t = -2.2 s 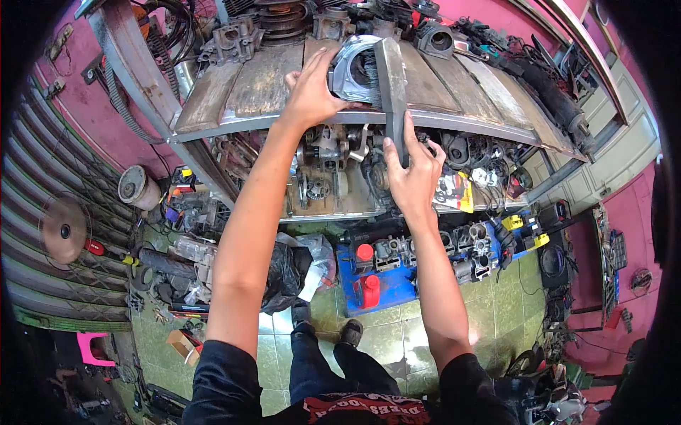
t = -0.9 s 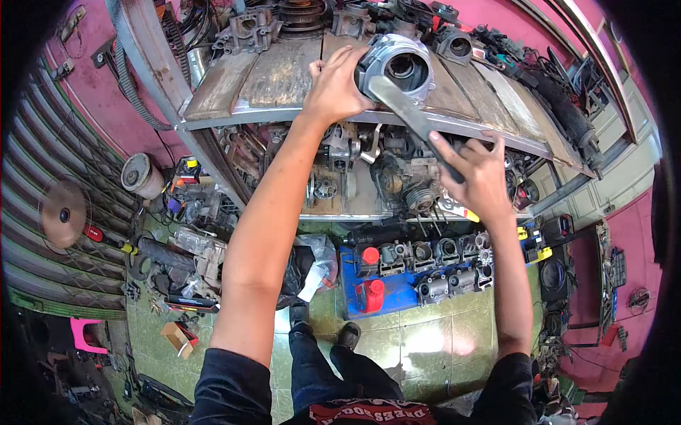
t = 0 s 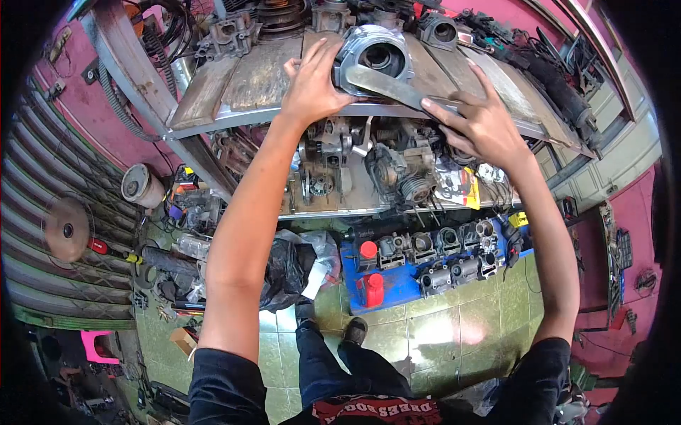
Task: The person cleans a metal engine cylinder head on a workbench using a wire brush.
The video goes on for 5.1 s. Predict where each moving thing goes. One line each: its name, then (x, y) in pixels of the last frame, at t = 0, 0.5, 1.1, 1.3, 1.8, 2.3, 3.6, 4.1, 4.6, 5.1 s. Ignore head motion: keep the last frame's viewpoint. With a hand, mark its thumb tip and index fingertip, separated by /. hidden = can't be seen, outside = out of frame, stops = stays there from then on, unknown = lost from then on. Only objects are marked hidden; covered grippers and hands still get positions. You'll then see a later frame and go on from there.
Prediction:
wire brush: (399, 92) (416, 96) (397, 94) (397, 92) (386, 92) (434, 126) (412, 127) (392, 75) (365, 103) (367, 109)
right hand: (451, 131)/(421, 101) (461, 128)/(432, 102) (448, 126)/(420, 100) (449, 124)/(420, 100) (440, 122)/(409, 99) (447, 169)/(447, 137) (403, 131)/(425, 116) (381, 123)/(395, 83) (380, 155)/(378, 123) (380, 160)/(376, 125)

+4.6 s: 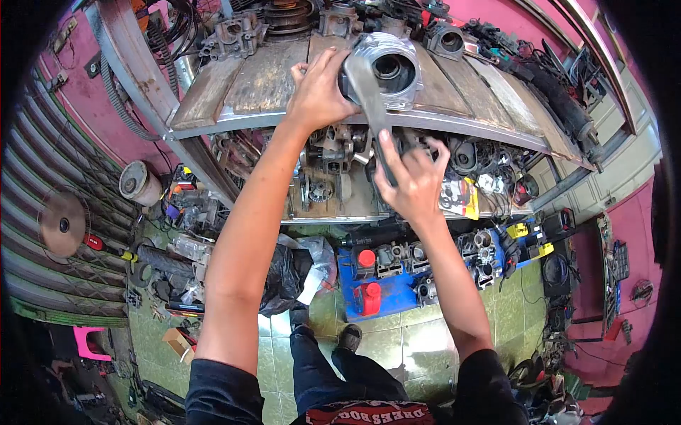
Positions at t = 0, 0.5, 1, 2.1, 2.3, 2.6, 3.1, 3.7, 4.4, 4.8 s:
wire brush: (372, 112) (374, 118) (390, 104) (406, 95) (402, 112) (392, 91) (399, 114) (401, 129) (376, 122) (373, 130)
right hand: (385, 166)/(385, 133) (385, 171)/(383, 136) (390, 153)/(395, 118) (391, 146)/(408, 112) (392, 158)/(405, 126) (388, 143)/(398, 107) (390, 163)/(402, 131) (390, 173)/(407, 140) (382, 166)/(385, 135) (379, 177)/(383, 144)

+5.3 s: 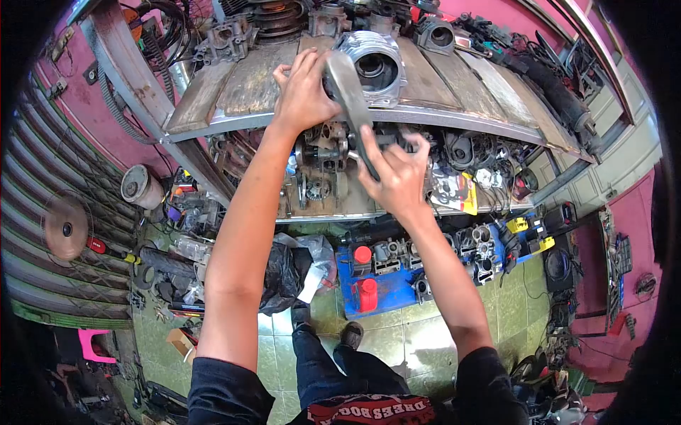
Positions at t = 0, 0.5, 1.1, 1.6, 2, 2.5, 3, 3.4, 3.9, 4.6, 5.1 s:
silver engine cylinder head: (367, 68) (367, 68) (365, 69) (363, 69) (364, 69) (366, 70) (366, 70) (366, 69) (364, 68) (357, 50) (358, 49)
wire brush: (353, 108) (356, 111) (375, 105) (396, 85) (389, 88) (406, 138) (404, 139) (398, 134) (402, 132) (404, 117) (380, 76)
left hand: (343, 100)/(330, 52) (340, 99)/(328, 51) (349, 108)/(332, 53) (350, 105)/(331, 53) (350, 104)/(331, 52) (351, 104)/(330, 51) (351, 104)/(332, 51) (352, 108)/(330, 52) (355, 92)/(322, 50) (350, 84)/(318, 27) (354, 83)/(320, 25)
right hand: (364, 161)/(364, 126) (368, 161)/(366, 126) (372, 154)/(381, 120) (382, 134)/(397, 101) (378, 138)/(391, 103) (386, 176)/(408, 148) (385, 167)/(411, 140) (374, 161)/(403, 137) (380, 163)/(407, 135) (386, 149)/(414, 119) (376, 136)/(383, 89)

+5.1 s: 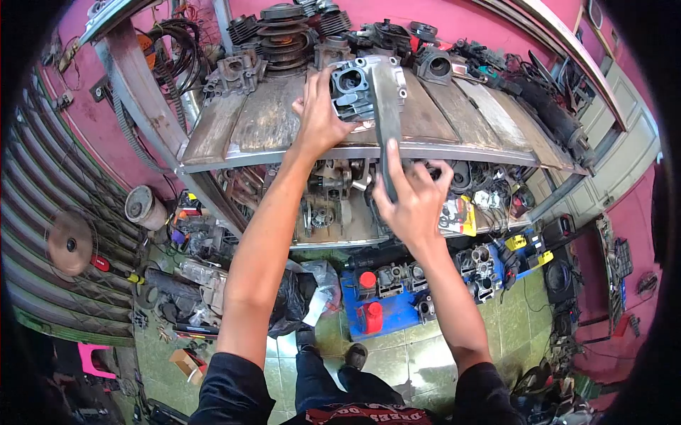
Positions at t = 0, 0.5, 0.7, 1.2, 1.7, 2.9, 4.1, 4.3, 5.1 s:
silver engine cylinder head: (365, 90) (378, 91) (377, 93) (385, 98) (391, 98) (382, 95) stops
wire brush: (387, 122) (378, 115) (374, 137) (378, 139) (378, 133) (390, 113) (398, 114) (378, 146) (402, 140)
left hand: (361, 122)/(330, 66) (362, 127)/(344, 68) (357, 124)/(344, 68) (360, 126)/(357, 72) (359, 122)/(361, 68) (360, 121)/(357, 65) (363, 125)/(373, 63) (357, 125)/(365, 64) (359, 124)/(367, 62)
right hand: (383, 176)/(391, 136) (380, 168)/(381, 127) (377, 187)/(379, 152) (378, 190)/(383, 157) (378, 186)/(384, 152) (382, 169)/(395, 130) (388, 164)/(403, 125) (372, 191)/(382, 157) (389, 188)/(407, 153)

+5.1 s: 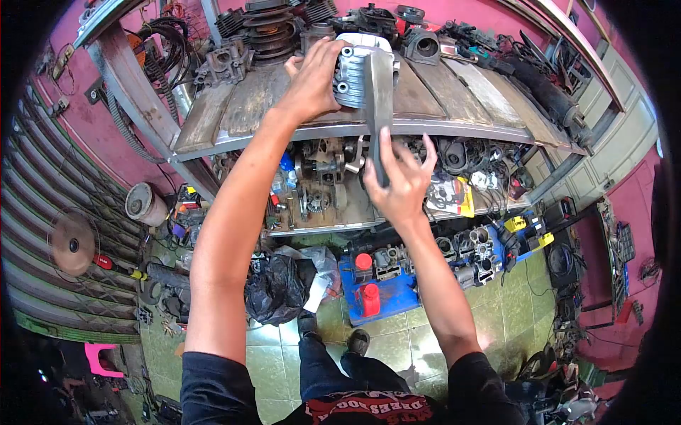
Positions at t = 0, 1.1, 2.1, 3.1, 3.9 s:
silver engine cylinder head: (364, 71) (358, 71) (360, 72) (352, 68) (309, 81)
wire brush: (380, 113) (406, 106) (390, 144) (406, 84) (405, 78)
left hand: (342, 102)/(345, 41) (345, 99)/(339, 43) (342, 97)/(339, 43) (332, 93)/(325, 33) (296, 101)/(279, 58)
right hand: (371, 161)/(385, 124) (392, 151)/(411, 119) (375, 179)/(394, 151) (402, 98)/(409, 77) (392, 89)/(403, 57)

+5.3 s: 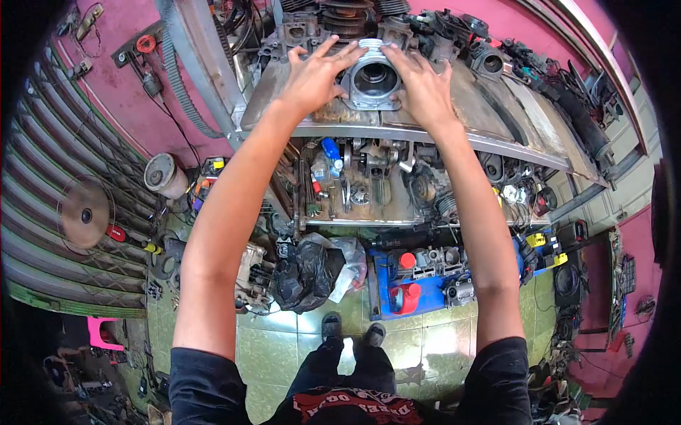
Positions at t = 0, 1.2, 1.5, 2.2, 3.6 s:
silver engine cylinder head: (373, 76) (364, 48) stops
left hand: (340, 93)/(365, 51) (340, 59)/(358, 25) (340, 59)/(358, 25) (340, 58)/(355, 27) (338, 52)/(353, 27)
right hand: (401, 90)/(385, 48) (389, 59)/(375, 24) (386, 59)/(375, 25) (389, 52)/(372, 26) (383, 60)/(373, 25)

